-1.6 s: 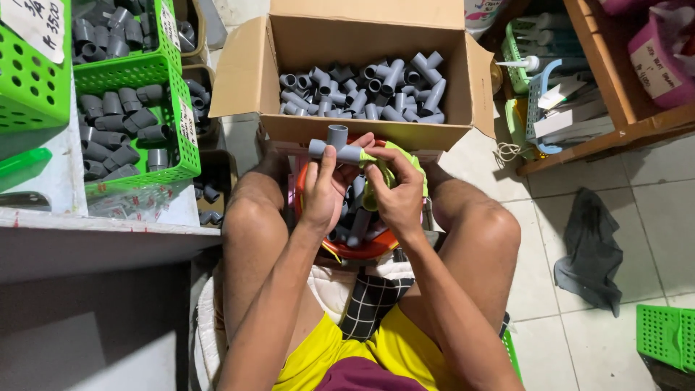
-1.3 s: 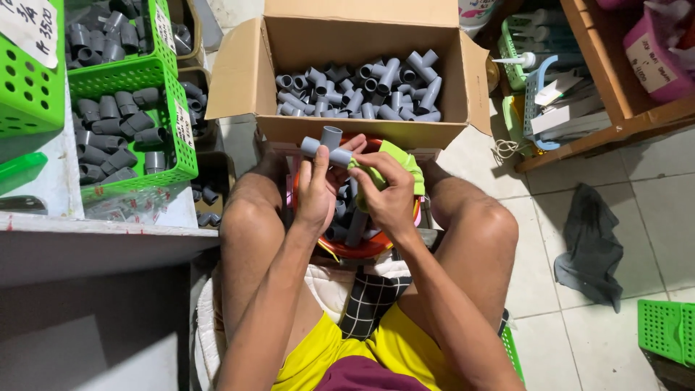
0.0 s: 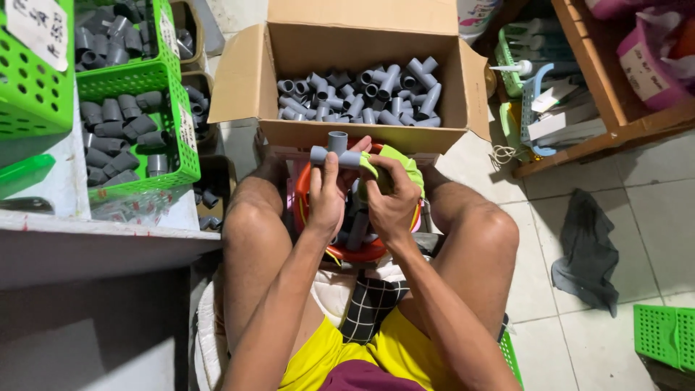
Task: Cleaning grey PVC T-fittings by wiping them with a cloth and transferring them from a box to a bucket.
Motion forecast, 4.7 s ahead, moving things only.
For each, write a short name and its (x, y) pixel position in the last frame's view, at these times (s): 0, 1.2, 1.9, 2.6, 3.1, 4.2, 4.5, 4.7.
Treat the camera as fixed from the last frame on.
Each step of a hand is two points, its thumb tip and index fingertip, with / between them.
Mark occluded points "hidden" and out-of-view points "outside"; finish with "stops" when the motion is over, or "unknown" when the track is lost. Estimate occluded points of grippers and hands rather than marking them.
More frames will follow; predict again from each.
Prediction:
lime green cloth: (397, 167) (372, 180) (408, 170) (460, 150) (449, 150) (433, 148) (390, 163) (381, 161)
grey PVC T-fitting: (337, 154) (351, 155) (336, 155) (311, 143) hidden hidden hidden hidden
left hand: (337, 150)/(339, 137) (347, 164)/(346, 142) (331, 155)/(337, 137) (314, 137)/(312, 130) (327, 124)/(327, 96) (351, 169)/(352, 149) (348, 155)/(347, 139) (351, 164)/(342, 148)
right hand: (366, 174)/(369, 161) (370, 167)/(372, 156) (364, 169)/(362, 158) (481, 130)/(478, 137) (459, 131)/(458, 134) (442, 136)/(449, 115) (382, 162)/(388, 139) (363, 167)/(368, 146)

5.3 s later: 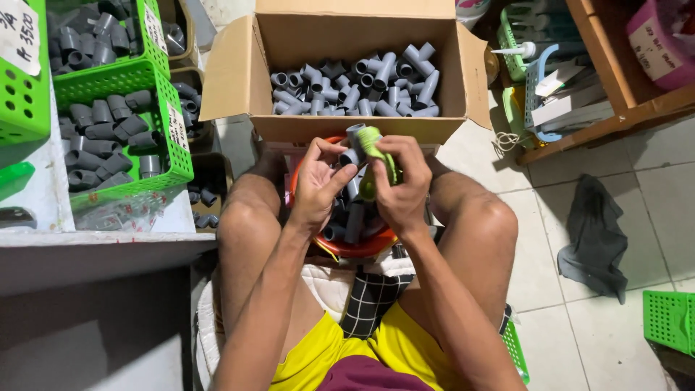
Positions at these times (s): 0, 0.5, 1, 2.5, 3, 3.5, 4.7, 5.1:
lime green cloth: (375, 159) (388, 171) (371, 174) (401, 168) (401, 168) (397, 169) (398, 168) (397, 174)
grey PVC T-fitting: (354, 147) (356, 152) (350, 157) (341, 143) (348, 151) (343, 142) (346, 135) (328, 139)
left hand: (358, 168)/(342, 153) (364, 182)/(353, 142) (358, 173)/(348, 131) (354, 163)/(327, 135) (355, 167)/(331, 141) (348, 156)/(325, 139) (352, 158)/(331, 133) (353, 157)/(315, 120)
right hand: (375, 156)/(374, 144) (369, 170)/(352, 161) (374, 167)/(370, 151) (363, 173)/(355, 149) (373, 160)/(366, 136) (362, 180)/(356, 153) (356, 177)/(359, 142) (343, 188)/(335, 159)

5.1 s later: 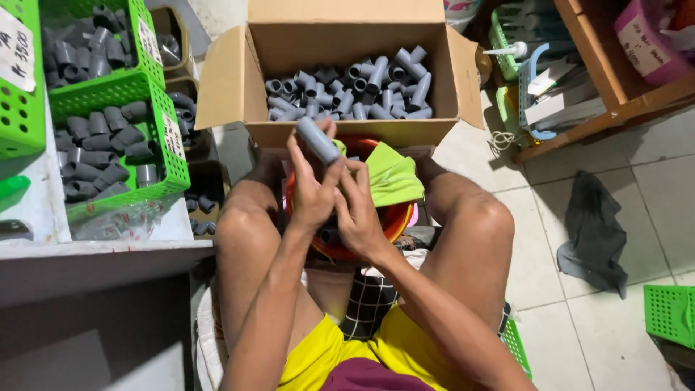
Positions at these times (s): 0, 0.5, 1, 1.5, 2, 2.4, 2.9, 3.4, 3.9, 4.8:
lime green cloth: (389, 174) (385, 173) (372, 160) (365, 163) (373, 174) (360, 180) (359, 177) (387, 170) (382, 168) (388, 166)
grey PVC T-fitting: (318, 141) (331, 137) (334, 144) (321, 141) (322, 146) (327, 151) (325, 151) (319, 151) (327, 148) (331, 149)
left hand: (344, 158)/(305, 122) (344, 152)/(334, 123) (324, 157)/(347, 135) (306, 148)/(317, 116) (327, 151)/(336, 163) (332, 152)/(337, 167) (328, 151)/(334, 172) (327, 147)/(331, 175) (332, 151)/(343, 160) (352, 163)/(341, 137)
right hand: (336, 189)/(326, 161) (342, 175)/(332, 167) (383, 145)/(380, 127) (373, 152)/(374, 124) (357, 160)/(350, 146) (354, 164)/(363, 149) (352, 166)/(362, 155) (343, 176)/(345, 154) (357, 162)/(358, 152) (406, 139)/(386, 142)

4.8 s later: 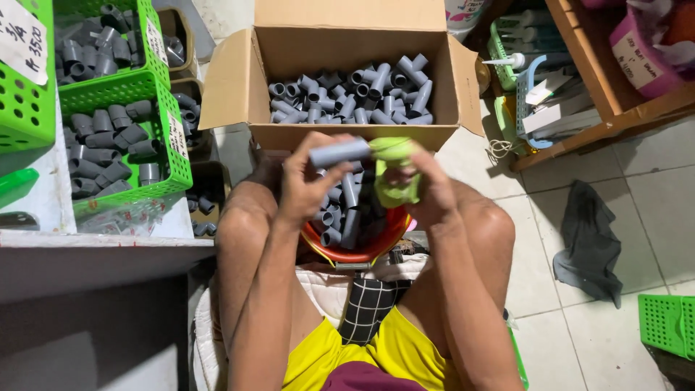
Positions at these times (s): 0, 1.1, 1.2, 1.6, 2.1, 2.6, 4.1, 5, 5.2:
lime green cloth: (394, 171) (383, 168) (389, 169) (391, 169) (391, 171) (393, 173) (389, 173) (375, 162) (373, 162)
grey PVC T-fitting: (339, 152) (308, 146) (319, 151) (328, 153) (321, 153) (324, 158) (319, 158) (340, 154) (346, 159)
left hand: (359, 166)/(349, 140) (297, 139)/(287, 135) (308, 144)/(296, 139) (317, 145)/(311, 143) (310, 146)/(307, 143) (323, 149)/(315, 142) (309, 148)/(304, 138) (350, 158)/(344, 133) (357, 161)/(351, 135)
right hand: (412, 144)/(392, 146) (353, 173)/(348, 156) (351, 173)/(345, 156) (357, 173)/(360, 155) (348, 177)/(350, 161) (342, 182)/(343, 175) (340, 182)/(337, 177) (384, 150)/(388, 156) (381, 151)/(383, 156)

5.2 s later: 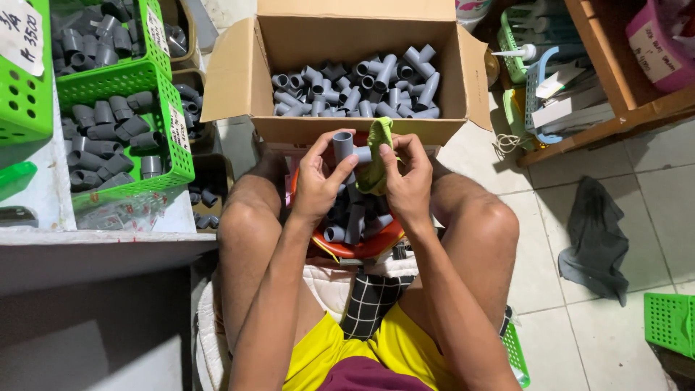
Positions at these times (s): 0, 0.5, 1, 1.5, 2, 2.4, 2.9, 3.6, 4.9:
lime green cloth: (376, 156) (371, 155) (378, 156) (383, 156) (385, 150) (378, 154) (381, 157) (377, 154) (398, 150)
grey PVC T-fitting: (349, 153) (345, 153) (362, 152) (369, 156) (372, 160) (372, 166) (368, 164) (362, 168) (333, 146)
left hand: (360, 156)/(354, 129) (359, 158)/(351, 129) (362, 164)/(362, 142) (370, 177)/(373, 154) (368, 176)/(361, 143) (359, 180)/(371, 152) (373, 185)/(367, 156) (365, 175)/(369, 154) (344, 158)/(333, 128)
right hand: (384, 145)/(386, 151) (366, 157)/(374, 138) (384, 150)/(381, 153) (391, 144)/(385, 158) (396, 141)/(384, 158) (388, 144)/(381, 163) (391, 150)/(385, 161) (385, 148)/(379, 164) (397, 143)/(416, 127)

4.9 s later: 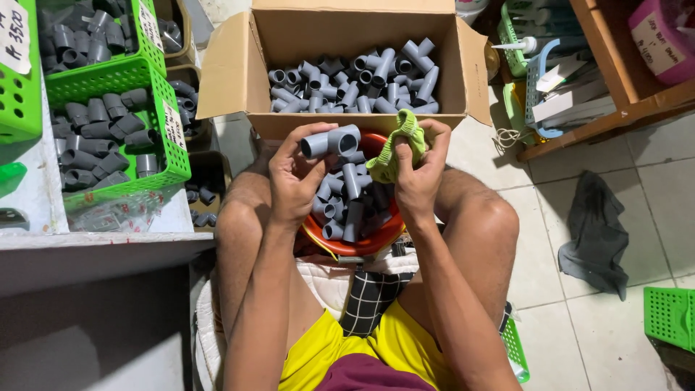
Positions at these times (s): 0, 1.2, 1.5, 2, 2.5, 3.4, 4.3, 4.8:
lime green cloth: (397, 147) (377, 157) (376, 163) (375, 170) (387, 169) (378, 162) (435, 143) (434, 141)
grey PVC T-fitting: (331, 142) (335, 146) (339, 149) (343, 152) (344, 154) (282, 121) hidden hidden
left hand: (343, 155)/(331, 123) (343, 161)/(334, 127) (344, 162)/(337, 131) (348, 166)/(343, 135) (346, 167)/(342, 137) (281, 135)/(275, 130) (337, 126)/(338, 105) (327, 178)/(325, 152)
right hand: (396, 139)/(415, 123) (381, 154)/(381, 134) (384, 154)/(372, 134) (372, 159)/(375, 147) (368, 166)/(363, 158) (379, 161)/(376, 143) (444, 128)/(450, 113) (442, 127)/(449, 112)

